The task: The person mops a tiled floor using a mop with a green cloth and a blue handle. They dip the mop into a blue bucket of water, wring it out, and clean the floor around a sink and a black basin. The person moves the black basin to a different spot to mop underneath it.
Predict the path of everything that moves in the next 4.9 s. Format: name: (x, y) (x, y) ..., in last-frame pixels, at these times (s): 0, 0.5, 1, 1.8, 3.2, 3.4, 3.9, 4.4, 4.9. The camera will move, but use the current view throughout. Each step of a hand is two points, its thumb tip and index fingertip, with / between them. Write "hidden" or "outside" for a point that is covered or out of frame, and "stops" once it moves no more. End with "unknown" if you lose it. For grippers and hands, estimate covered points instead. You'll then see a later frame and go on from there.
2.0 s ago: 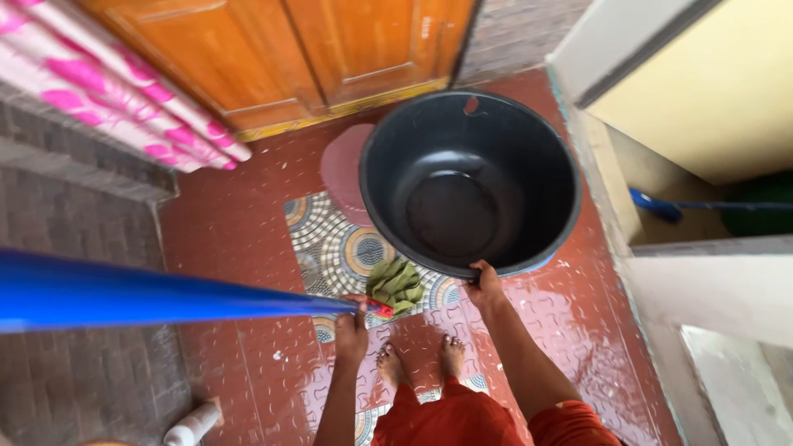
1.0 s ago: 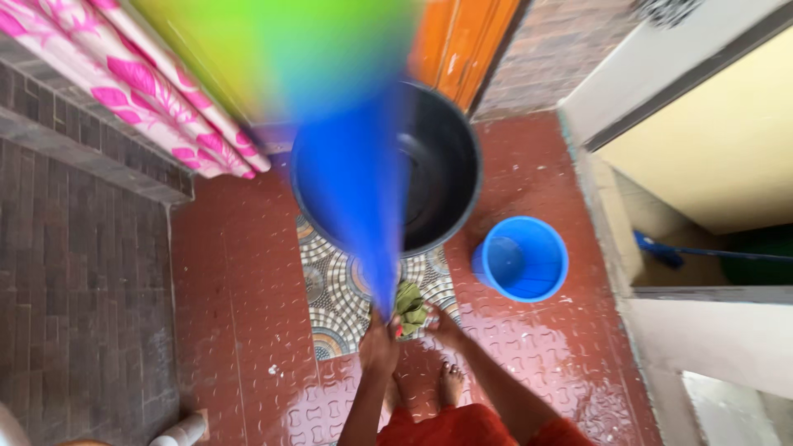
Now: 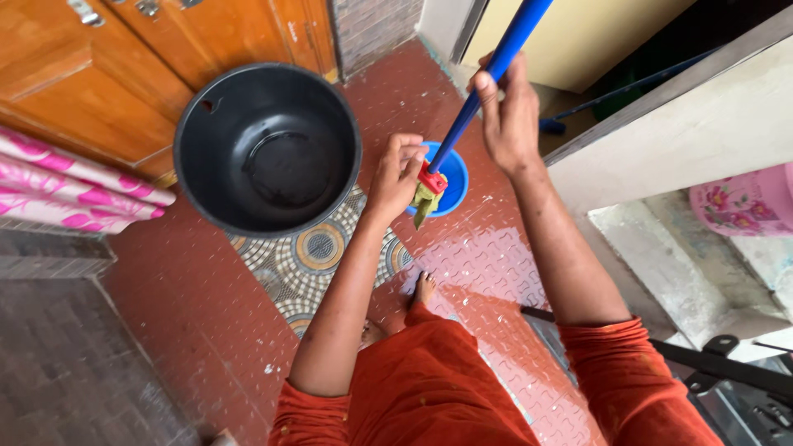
blue-handled mop with green cloth: (463, 121) (491, 117) (495, 79) (492, 73) (491, 65) (502, 66) (560, 92) (507, 207) (459, 224)
left hand: (420, 152)/(418, 138) (441, 133)/(439, 125) (448, 113)/(446, 108) (462, 114)/(460, 110) (472, 112)/(464, 86) (494, 83)/(487, 76) (591, 45)/(590, 34) (452, 144)/(453, 149) (452, 174)/(450, 179)
right hand: (476, 70)/(488, 61) (453, 138)/(457, 136) (504, 49)/(508, 54) (498, 43)/(499, 54) (508, 5)/(516, 15) outside (424, 153)/(428, 149) (470, 195)/(475, 196) (471, 189)/(459, 199)

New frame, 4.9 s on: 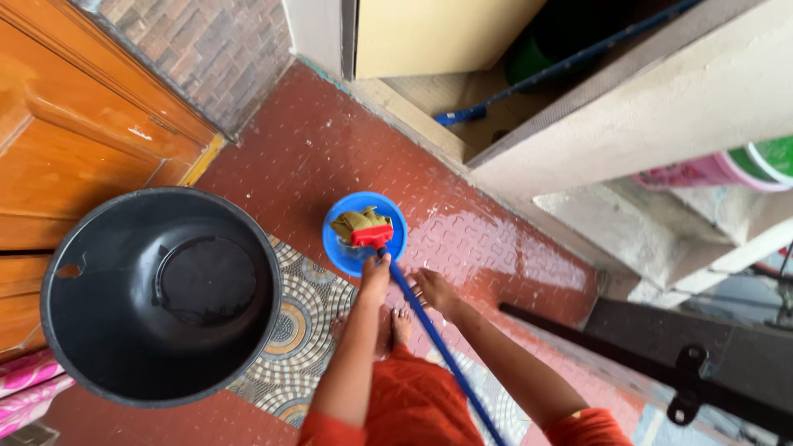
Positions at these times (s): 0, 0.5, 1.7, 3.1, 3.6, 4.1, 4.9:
blue-handled mop with green cloth: (415, 304) (420, 318) (407, 342) (464, 335) (420, 359) (380, 328) (455, 348)
left hand: (390, 250)/(389, 254) (410, 292)/(411, 280) (378, 206)/(374, 192) (353, 171)/(365, 158) (416, 189)/(417, 168) (398, 197)/(397, 200) (317, 222)/(405, 179)
right hand: (415, 269)/(406, 276) (417, 224)/(376, 231) (410, 259)/(388, 263) (466, 245)/(403, 237) (405, 267)/(392, 252) (382, 251)/(401, 241) (430, 244)/(387, 242)

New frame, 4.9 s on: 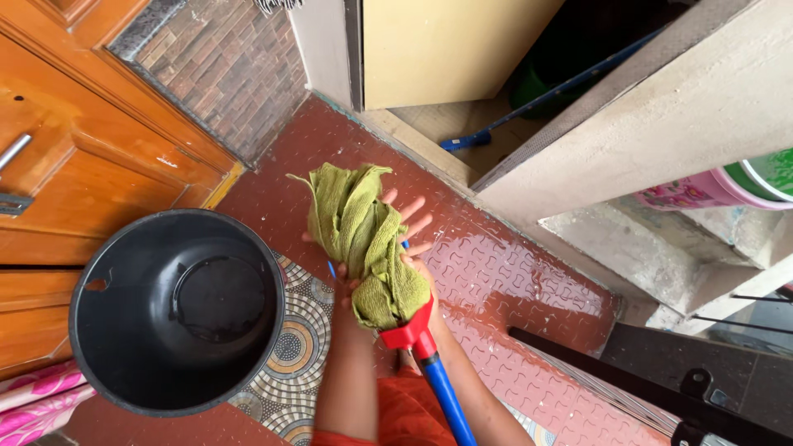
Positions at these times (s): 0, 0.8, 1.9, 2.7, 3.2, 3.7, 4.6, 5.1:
blue-handled mop with green cloth: (428, 357) (392, 370) (383, 349) (431, 390) (405, 384) (369, 351) (407, 304) (394, 260)
left hand: (300, 235)/(380, 196) (399, 203)/(396, 181) (406, 236)/(396, 224) (337, 195)/(349, 168) (363, 167)/(364, 203) (396, 204)/(385, 220) (383, 301)/(391, 289) (380, 228)/(392, 244)
right hand: (409, 257)/(369, 255) (375, 288)/(368, 268) (386, 268)/(362, 266) (409, 262)/(340, 269) (362, 285)/(358, 267) (327, 268)/(340, 261) (380, 205)/(376, 210) (395, 257)/(402, 248)

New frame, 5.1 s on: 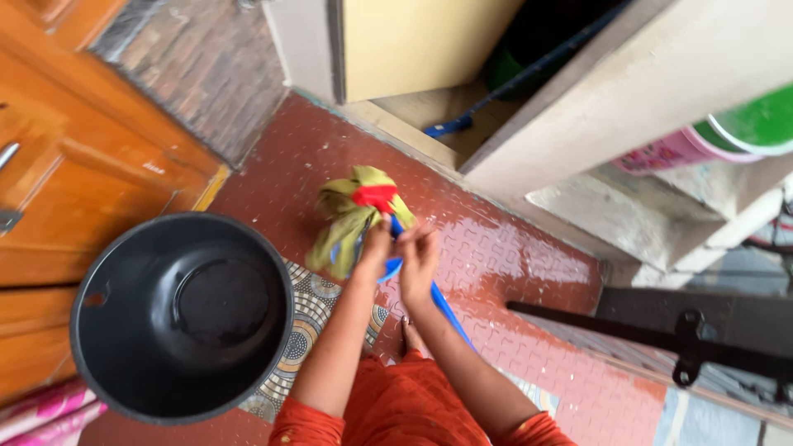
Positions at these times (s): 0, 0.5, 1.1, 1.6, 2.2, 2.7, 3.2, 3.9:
blue-handled mop with green cloth: (403, 242) (436, 244) (398, 152) (412, 86) (366, 104) (285, 101) (189, 92) (299, 112)
left hand: (384, 213)/(397, 228) (351, 199)/(371, 202) (321, 219)/(328, 215) (352, 139)/(356, 138) (391, 62)/(373, 93) (281, 47)/(279, 84) (156, 11)/(166, 47) (248, 41)/(265, 85)
right hand: (406, 236)/(411, 228) (427, 230)/(419, 221) (378, 148)/(389, 160) (405, 70)/(410, 65) (344, 111)/(338, 113) (261, 128)/(260, 128) (195, 168)/(198, 162) (312, 135)/(313, 128)

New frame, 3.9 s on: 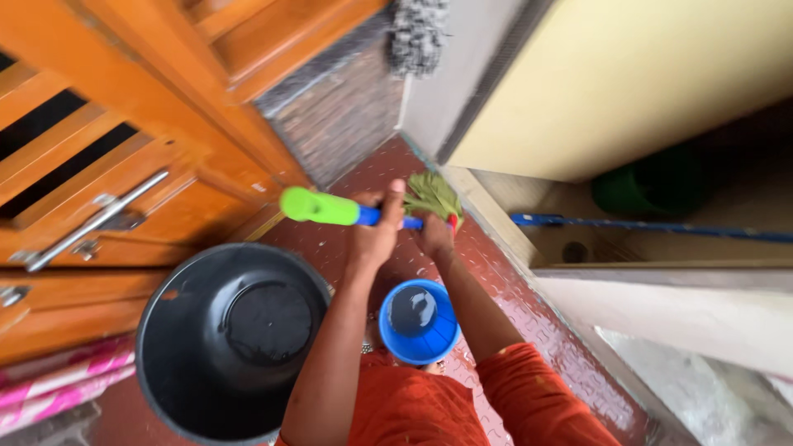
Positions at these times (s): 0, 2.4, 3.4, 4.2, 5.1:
blue-handled mop with green cloth: (411, 223) (593, 318) outside (676, 434) outside
left hand: (400, 188)/(397, 224) (684, 328)/(637, 337) outside outside outside
right hand: (410, 226)/(413, 216) (549, 291)/(547, 306) outside (578, 377)/(576, 372) (584, 433)/(582, 438)

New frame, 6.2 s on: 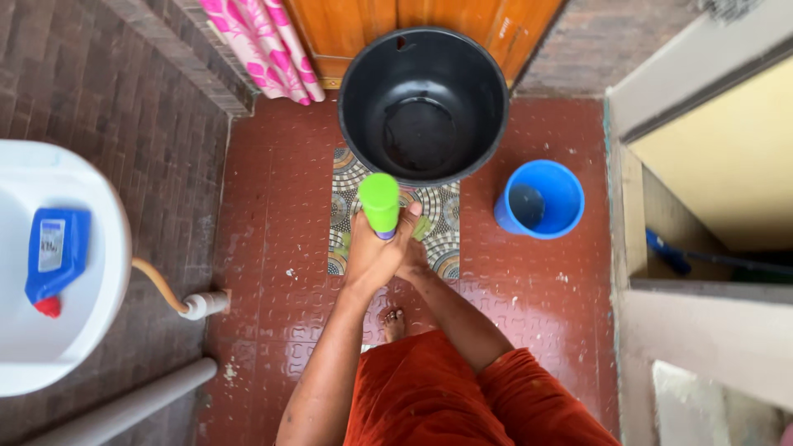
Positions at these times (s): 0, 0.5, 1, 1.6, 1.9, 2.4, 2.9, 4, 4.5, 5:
blue-handled mop with green cloth: (387, 230) (472, 223) (304, 241) (181, 228) (130, 193) (201, 107) (147, 114) (150, 132) (230, 104) (243, 238)
left hand: (420, 209)/(410, 228) (516, 207)/(501, 227) (273, 212)/(275, 229) (134, 202)/(145, 226) (48, 142)/(87, 179) (145, 49)/(171, 87) (91, 55)/(118, 84) (79, 51)/(112, 85) (200, 53)/(212, 70) (191, 214)/(195, 216)
right hand: (371, 238)/(383, 237) (451, 227)/(456, 216) (295, 235)/(295, 232) (195, 249)/(195, 256) (177, 208)/(178, 215) (218, 89)/(215, 101) (190, 96)/(164, 113) (178, 119)/(195, 141) (266, 77)/(270, 104) (259, 241)/(266, 239)

